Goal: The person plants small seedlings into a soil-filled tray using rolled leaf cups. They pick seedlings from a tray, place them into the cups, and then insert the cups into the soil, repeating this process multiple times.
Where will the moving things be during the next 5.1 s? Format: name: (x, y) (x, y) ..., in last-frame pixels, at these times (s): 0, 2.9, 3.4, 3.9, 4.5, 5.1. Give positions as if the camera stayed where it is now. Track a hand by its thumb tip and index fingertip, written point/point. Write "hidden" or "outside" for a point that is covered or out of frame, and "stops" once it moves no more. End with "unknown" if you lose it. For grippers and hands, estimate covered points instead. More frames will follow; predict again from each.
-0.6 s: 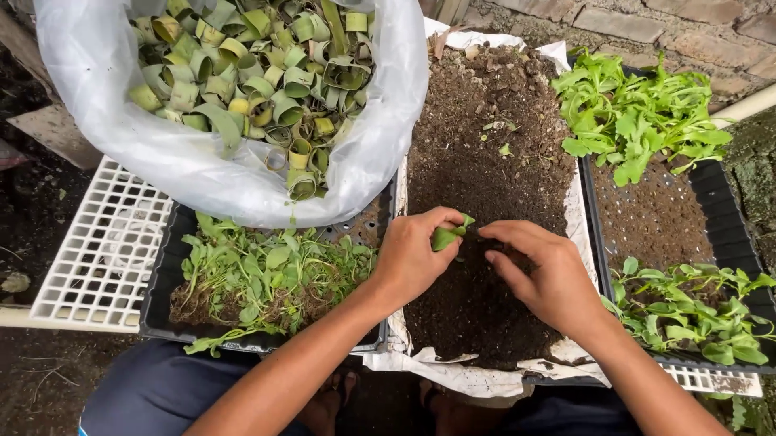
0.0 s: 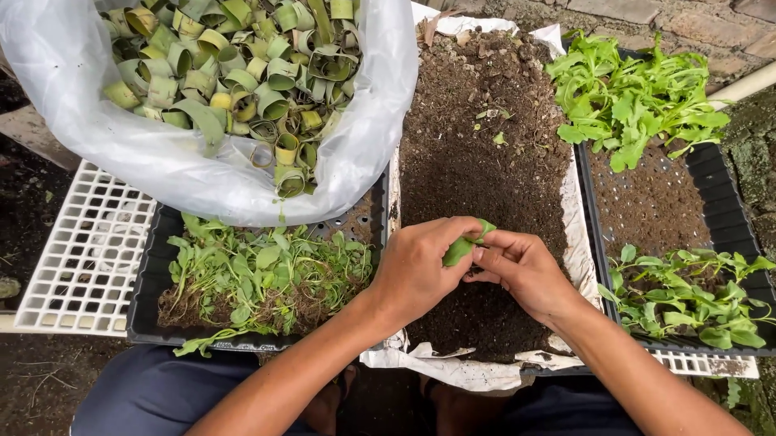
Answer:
left hand: (463, 242)/(483, 233) (739, 237)/(766, 210) (439, 245)/(447, 241) (228, 72)/(247, 68) (457, 263)/(459, 255) (465, 256)/(464, 251)
right hand: (461, 248)/(450, 233) (499, 334)/(508, 340) (526, 302)/(502, 276) (478, 286)/(474, 249) (483, 297)/(493, 246) (532, 258)/(532, 225)

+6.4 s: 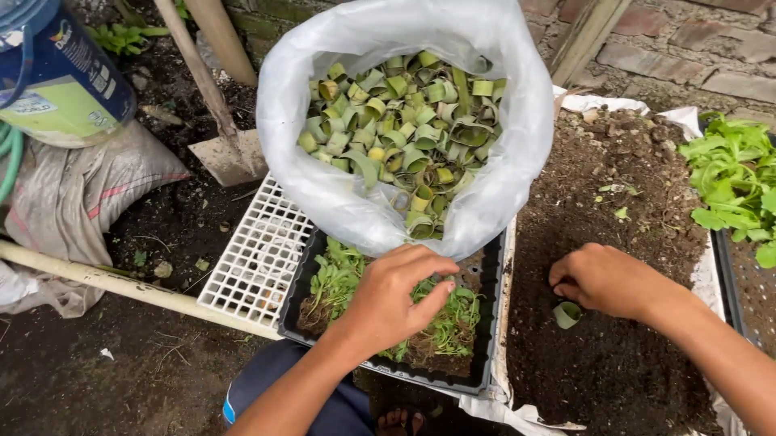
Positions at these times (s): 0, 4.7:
left hand: (452, 285)/(459, 268) (421, 294)/(435, 269)
right hand: (559, 290)/(554, 290) (346, 104)/(350, 106)

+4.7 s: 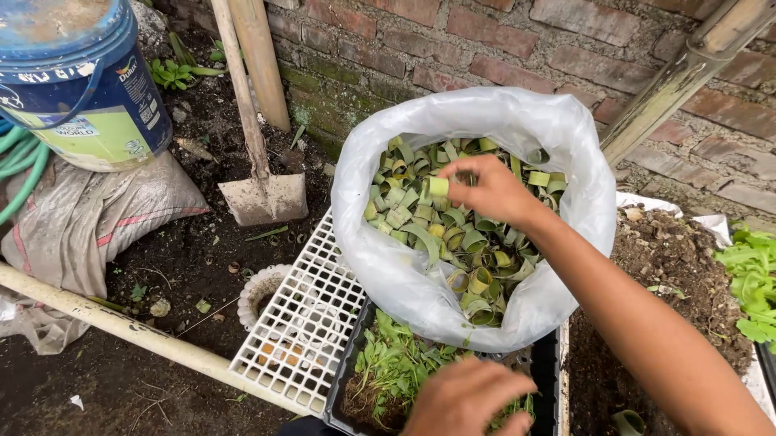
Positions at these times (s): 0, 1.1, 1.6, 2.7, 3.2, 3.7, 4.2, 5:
rolled green leaf cup: (628, 423) (637, 435) hidden hidden hidden hidden hidden hidden
rolled light-green leaf cup: (438, 188) (470, 343) (491, 342) outside (653, 434) (667, 423) (688, 428) (712, 429)
left hand: (532, 417)/(538, 385) (500, 373)/(501, 327) (511, 375)/(508, 336) (561, 399)/(565, 362) (552, 404)/(555, 364) outside (621, 430)/(601, 414) outside
right hand: (432, 191)/(432, 192) outside/(630, 432) (615, 306)/(610, 250) outside outside/(662, 426) outside/(675, 414) outside/(704, 425) outside/(733, 435)

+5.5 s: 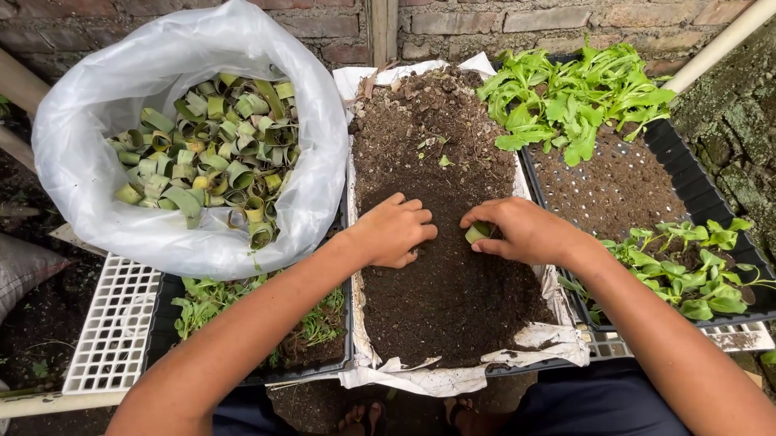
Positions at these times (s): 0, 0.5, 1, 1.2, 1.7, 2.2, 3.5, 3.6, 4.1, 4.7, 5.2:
rolled light-green leaf cup: (478, 233) (469, 235) (424, 280) stops
small two-leaf seedling: hidden hidden hidden hidden hidden (247, 290) (135, 271) (126, 272) (376, 237) (389, 250) (418, 268)
left hand: (412, 255)/(427, 236) (428, 251)/(436, 210) (400, 238)/(410, 200) (309, 231)/(320, 214) (240, 300)/(242, 293) (253, 311)/(250, 322) (168, 277)/(176, 272) (158, 278)/(170, 274) (386, 252)/(386, 245) (399, 251)/(402, 244) (412, 271)/(419, 267)
right hand: (472, 242)/(468, 232) (464, 245)/(458, 232) (428, 293)/(416, 274) (442, 268)/(433, 254) (458, 264)/(457, 253) (463, 267)/(456, 250) (264, 306)/(267, 304) (291, 300)/(289, 292) (475, 220)/(471, 209) (435, 290)/(429, 266) (434, 288)/(428, 279)

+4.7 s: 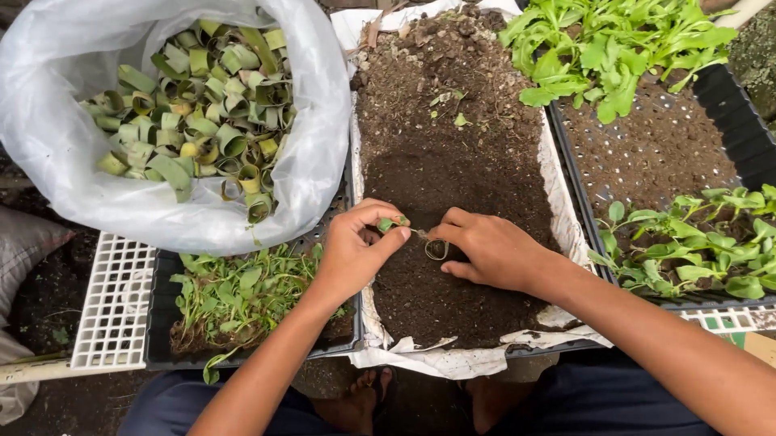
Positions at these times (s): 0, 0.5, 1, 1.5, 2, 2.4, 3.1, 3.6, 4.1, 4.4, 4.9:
small two-leaf seedling: (395, 225) (427, 245) (429, 245) (428, 246) (426, 251) (427, 251) (425, 254) (425, 256) (422, 250) stops
left hand: (406, 227)/(409, 219) (421, 248)/(429, 244) (421, 257)/(426, 255) (420, 260)/(426, 260) (415, 260)/(421, 267) (415, 261)/(421, 268) (416, 261)/(415, 275) (416, 262)/(409, 278) (412, 257)/(410, 273) (413, 253)/(423, 249) (419, 257)/(428, 252)
right hand: (446, 267)/(439, 241) (445, 265)/(438, 255) (442, 210)/(418, 185) (480, 258)/(474, 239) (461, 262)/(449, 248) (450, 261)/(435, 232) (471, 289)/(444, 272) (465, 281)/(442, 267) (447, 273)/(440, 250) (444, 260)/(434, 241) (452, 291)/(443, 284)

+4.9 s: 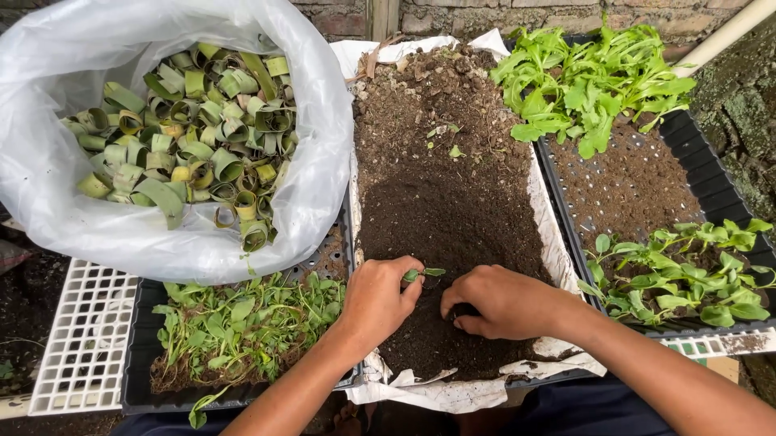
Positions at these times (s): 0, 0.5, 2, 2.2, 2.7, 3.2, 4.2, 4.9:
rolled light-green leaf cup: hidden hidden hidden hidden (427, 274) (410, 270) (411, 270) (419, 277)
small two-leaf seedling: (422, 274) (422, 273) (419, 273) (420, 272) (422, 257) (402, 255) (416, 239) (428, 256)
left hand: (418, 285)/(426, 280) (414, 288)/(424, 286) (410, 284)/(413, 288) (410, 286)/(418, 281) (404, 299)/(394, 250) (411, 271)/(409, 247) (421, 287)/(412, 251) (425, 299)/(424, 258)
right hand: (453, 321)/(442, 313) (463, 289)/(440, 270) (451, 285)/(439, 277) (441, 290)/(439, 268) (438, 288)/(431, 257) (459, 275)/(459, 247) (448, 266)/(437, 229) (425, 275)/(418, 256)

